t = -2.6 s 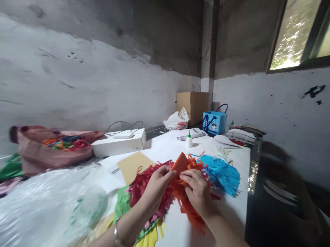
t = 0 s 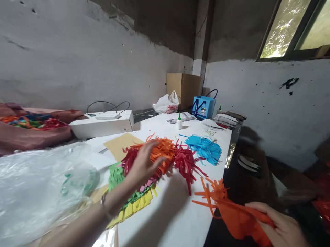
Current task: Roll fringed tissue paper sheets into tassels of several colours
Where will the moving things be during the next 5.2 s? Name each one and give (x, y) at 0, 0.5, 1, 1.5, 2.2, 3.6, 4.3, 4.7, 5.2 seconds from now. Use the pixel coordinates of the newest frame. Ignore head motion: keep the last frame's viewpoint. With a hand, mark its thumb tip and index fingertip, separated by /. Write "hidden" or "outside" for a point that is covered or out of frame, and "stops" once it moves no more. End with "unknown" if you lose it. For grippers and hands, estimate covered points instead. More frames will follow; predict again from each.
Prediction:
orange fringed tissue sheet: (240, 218) outside outside outside outside outside outside outside outside
left hand: (164, 158)/(158, 145) outside unknown
right hand: (257, 217)/(248, 210) (183, 241)/outside outside outside outside outside outside outside outside

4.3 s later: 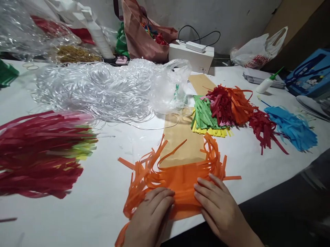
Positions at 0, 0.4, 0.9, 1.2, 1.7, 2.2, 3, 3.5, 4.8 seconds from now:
orange fringed tissue sheet: (183, 192) (184, 183) (180, 178) (183, 178) (181, 177) (183, 176) (185, 182) (183, 179) (184, 185)
left hand: (165, 208)/(176, 200) (164, 182)/(166, 190) (167, 169)/(164, 178) (166, 167)/(164, 177) (165, 167)/(165, 175) (179, 192)/(190, 188) (162, 191)/(172, 193) (167, 176)/(165, 186) (172, 193)/(174, 197)
right hand: (205, 202)/(194, 198) (204, 181)/(200, 187) (193, 183)/(188, 177) (192, 224)/(202, 230) (188, 197)/(175, 188) (197, 190)/(185, 182) (203, 184)/(197, 185) (201, 171)/(202, 180) (202, 188)/(195, 190)

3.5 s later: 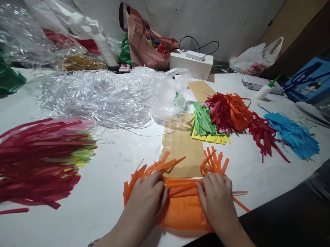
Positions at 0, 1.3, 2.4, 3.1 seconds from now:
orange fringed tissue sheet: (182, 188) (182, 195) (178, 195) (185, 192)
left hand: (165, 185)/(163, 196) (169, 204)/(172, 208) (170, 202)/(174, 205) (168, 196)/(172, 203)
right hand: (201, 181)/(201, 190) (201, 199)/(194, 201) (183, 197)/(182, 203) (204, 194)/(198, 199)

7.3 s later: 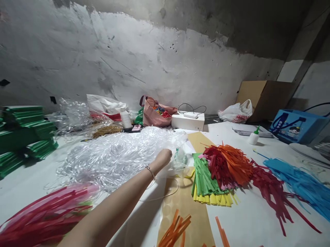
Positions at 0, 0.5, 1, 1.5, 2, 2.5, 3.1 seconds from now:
left hand: (178, 157)/(177, 154) (183, 199)/(182, 200) outside outside outside outside outside

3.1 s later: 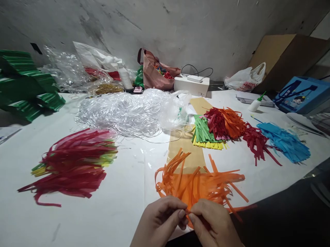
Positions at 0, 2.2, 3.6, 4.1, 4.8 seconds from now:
orange fringed tissue sheet: (188, 212) (86, 144) stops
left hand: (184, 210)/(188, 216) (193, 235)/(192, 230) (179, 185)/(176, 196) (178, 181)/(176, 193) (178, 196)/(183, 200)
right hand: (192, 215)/(189, 226) (198, 216)/(189, 201) (203, 181)/(201, 190) (200, 197)/(193, 197) (208, 200)/(201, 201)

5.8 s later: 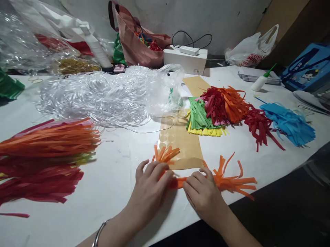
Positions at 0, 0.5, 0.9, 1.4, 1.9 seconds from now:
orange fringed tissue sheet: (180, 183) (185, 192) (184, 189) (181, 191) (181, 190)
left hand: (169, 178)/(173, 179) (170, 194)/(176, 197) (165, 190)/(165, 198) (173, 193)/(177, 197) (169, 188)/(173, 194)
right hand: (189, 186)/(186, 192) (201, 192)/(194, 197) (201, 181)/(200, 188) (187, 193)/(184, 199) (193, 187)/(192, 193)

